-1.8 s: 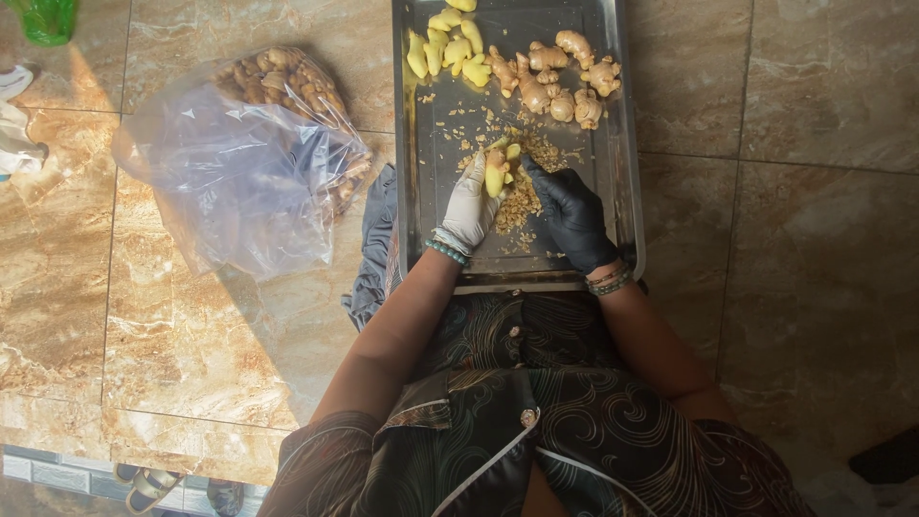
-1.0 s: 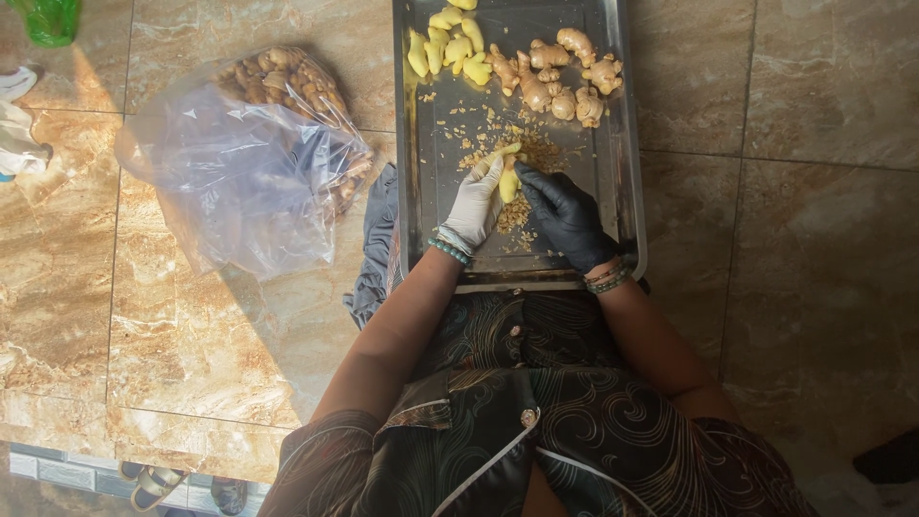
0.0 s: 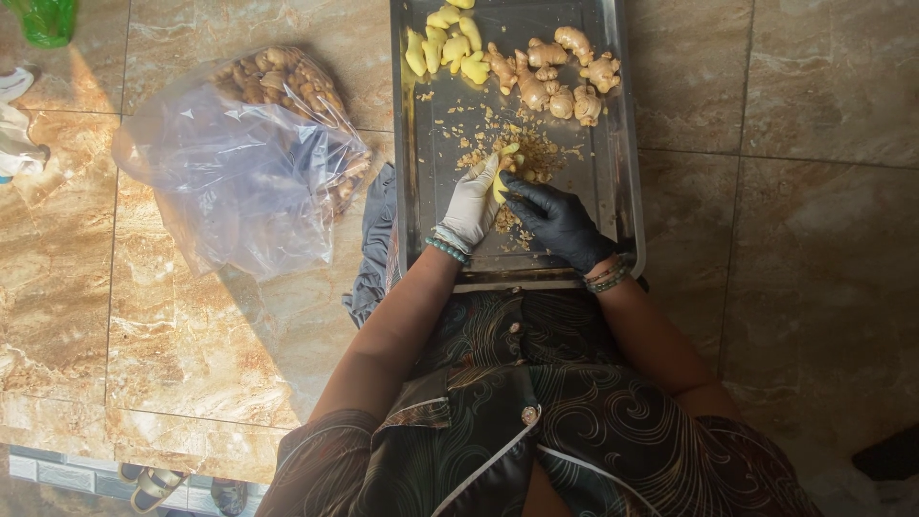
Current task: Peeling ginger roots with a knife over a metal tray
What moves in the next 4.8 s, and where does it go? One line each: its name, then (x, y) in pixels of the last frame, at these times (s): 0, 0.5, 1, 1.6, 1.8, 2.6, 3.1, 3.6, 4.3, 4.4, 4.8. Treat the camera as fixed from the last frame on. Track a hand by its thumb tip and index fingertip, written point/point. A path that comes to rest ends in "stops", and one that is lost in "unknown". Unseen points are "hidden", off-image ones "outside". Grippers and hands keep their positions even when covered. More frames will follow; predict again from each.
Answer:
small dark-handled knife: (511, 192) (521, 179) (524, 176) (525, 175) (528, 172) (528, 172) (531, 174) (517, 177) stops
right hand: (509, 204)/(503, 183) (518, 193)/(516, 160) (523, 186)/(514, 166) (520, 190)/(522, 159) (529, 183)/(524, 163) (526, 184)/(526, 160) (533, 178)/(530, 160) (509, 195)/(509, 165) (518, 195)/(510, 178) (522, 195)/(511, 174) (520, 193)/(518, 161)

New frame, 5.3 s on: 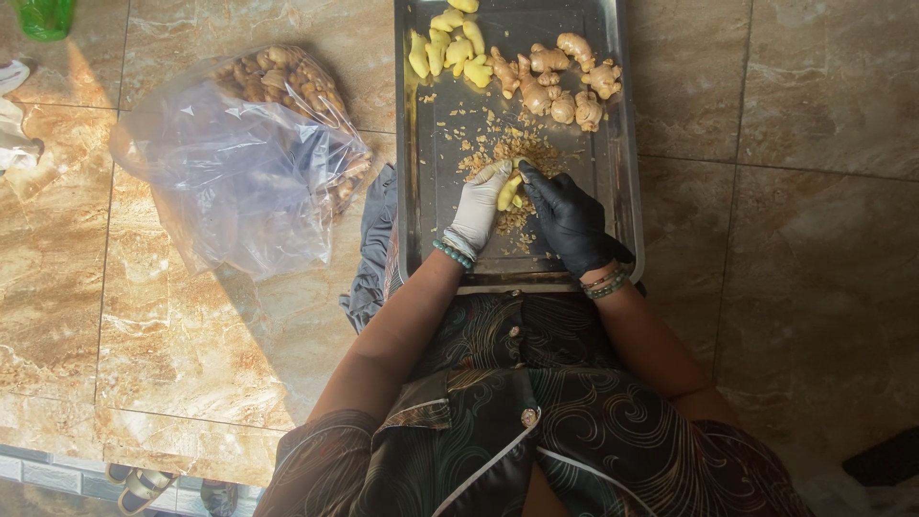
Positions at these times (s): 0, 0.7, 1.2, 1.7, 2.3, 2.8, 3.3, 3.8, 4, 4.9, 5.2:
partly peeled ginger root: (510, 191) (504, 191) (504, 192) (501, 187) (499, 197) (498, 196) (499, 196) (503, 165) (503, 163) (508, 176) (507, 175)
small dark-handled knife: (526, 180) (519, 189) (515, 191) (526, 174) (511, 191) (512, 190) (513, 190) (536, 169) (529, 171) stops
left hand: (508, 163)/(515, 163) (506, 162)/(516, 167) (496, 161)/(518, 179) (477, 148)/(527, 165) (482, 148)/(522, 185) (480, 149)/(518, 180) (482, 149)/(515, 180) (506, 167)/(491, 129) (518, 173)/(505, 140) (530, 188)/(519, 159) (528, 187)/(516, 160)
right hand: (533, 191)/(522, 166) (514, 194)/(511, 174) (511, 197)/(511, 183) (525, 181)/(519, 156) (509, 203)/(503, 183) (503, 204)/(500, 178) (508, 206)/(505, 180) (538, 179)/(533, 156) (524, 183)/(526, 151) (524, 181)/(523, 156) (531, 185)/(529, 166)

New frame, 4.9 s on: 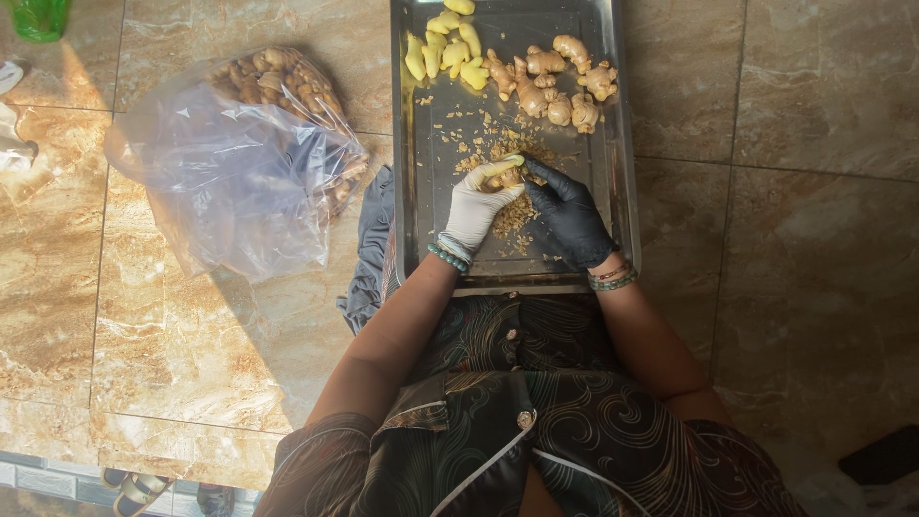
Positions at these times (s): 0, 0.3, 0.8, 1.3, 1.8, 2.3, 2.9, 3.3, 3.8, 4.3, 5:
left hand: (527, 189)/(515, 161) (525, 188)/(512, 161) (523, 184)/(509, 154) (523, 182)/(512, 156) (523, 186)/(510, 161) (524, 189)/(512, 163) (531, 192)/(519, 170) (531, 188)/(517, 164) (510, 173)/(501, 139) (509, 175)/(502, 153) (509, 171)/(500, 141)
right hand: (520, 182)/(519, 157) (527, 186)/(525, 167) (525, 187)/(523, 161) (538, 175)/(531, 148) (521, 182)/(520, 153) (533, 181)/(527, 158) (523, 183)/(522, 159) (540, 176)/(533, 145) (521, 179)/(518, 153) (517, 179)/(515, 156) (519, 186)/(519, 156)

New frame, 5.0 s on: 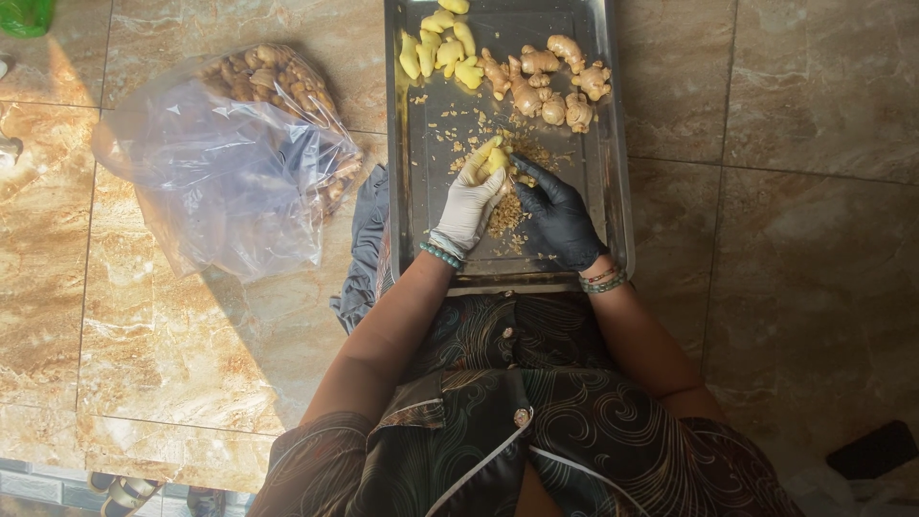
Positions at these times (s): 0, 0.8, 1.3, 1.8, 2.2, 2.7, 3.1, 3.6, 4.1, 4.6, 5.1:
left hand: (503, 170)/(494, 140) (501, 168)/(495, 147) (501, 166)/(498, 148) (511, 177)/(502, 154) (511, 180)/(502, 160) (511, 179)/(501, 162) (505, 172)/(499, 155) (502, 171)/(498, 151) (466, 149)/(489, 141) (478, 158)/(492, 152) (486, 161)/(498, 149)
right hand: (514, 185)/(513, 154) (511, 187)/(512, 158) (518, 176)/(515, 152) (516, 182)/(519, 159) (522, 170)/(519, 152) (519, 174)/(516, 155) (512, 178)/(512, 153) (508, 179)/(509, 155) (530, 177)/(527, 155) (516, 182)/(512, 154) (498, 200)/(497, 167)

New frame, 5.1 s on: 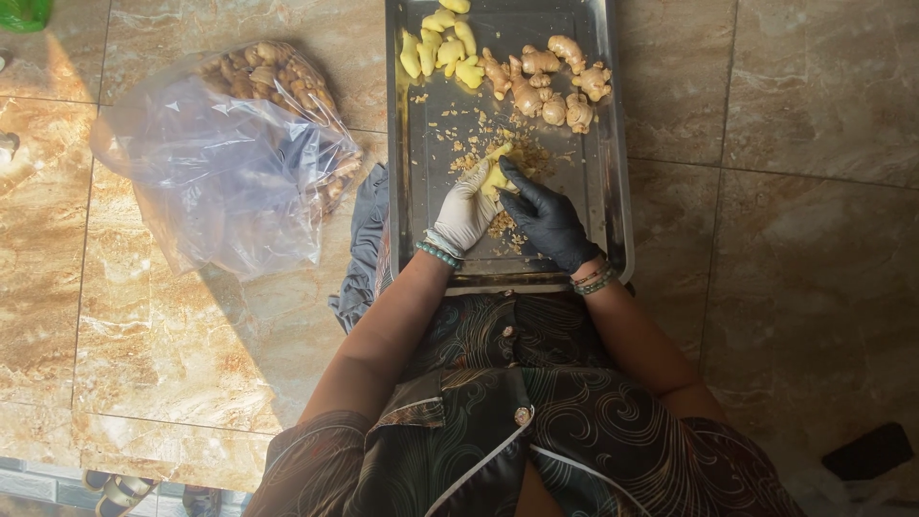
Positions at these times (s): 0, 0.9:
small dark-handled knife: (510, 182) (525, 169)
right hand: (498, 200)/(498, 167) (529, 189)/(522, 158)

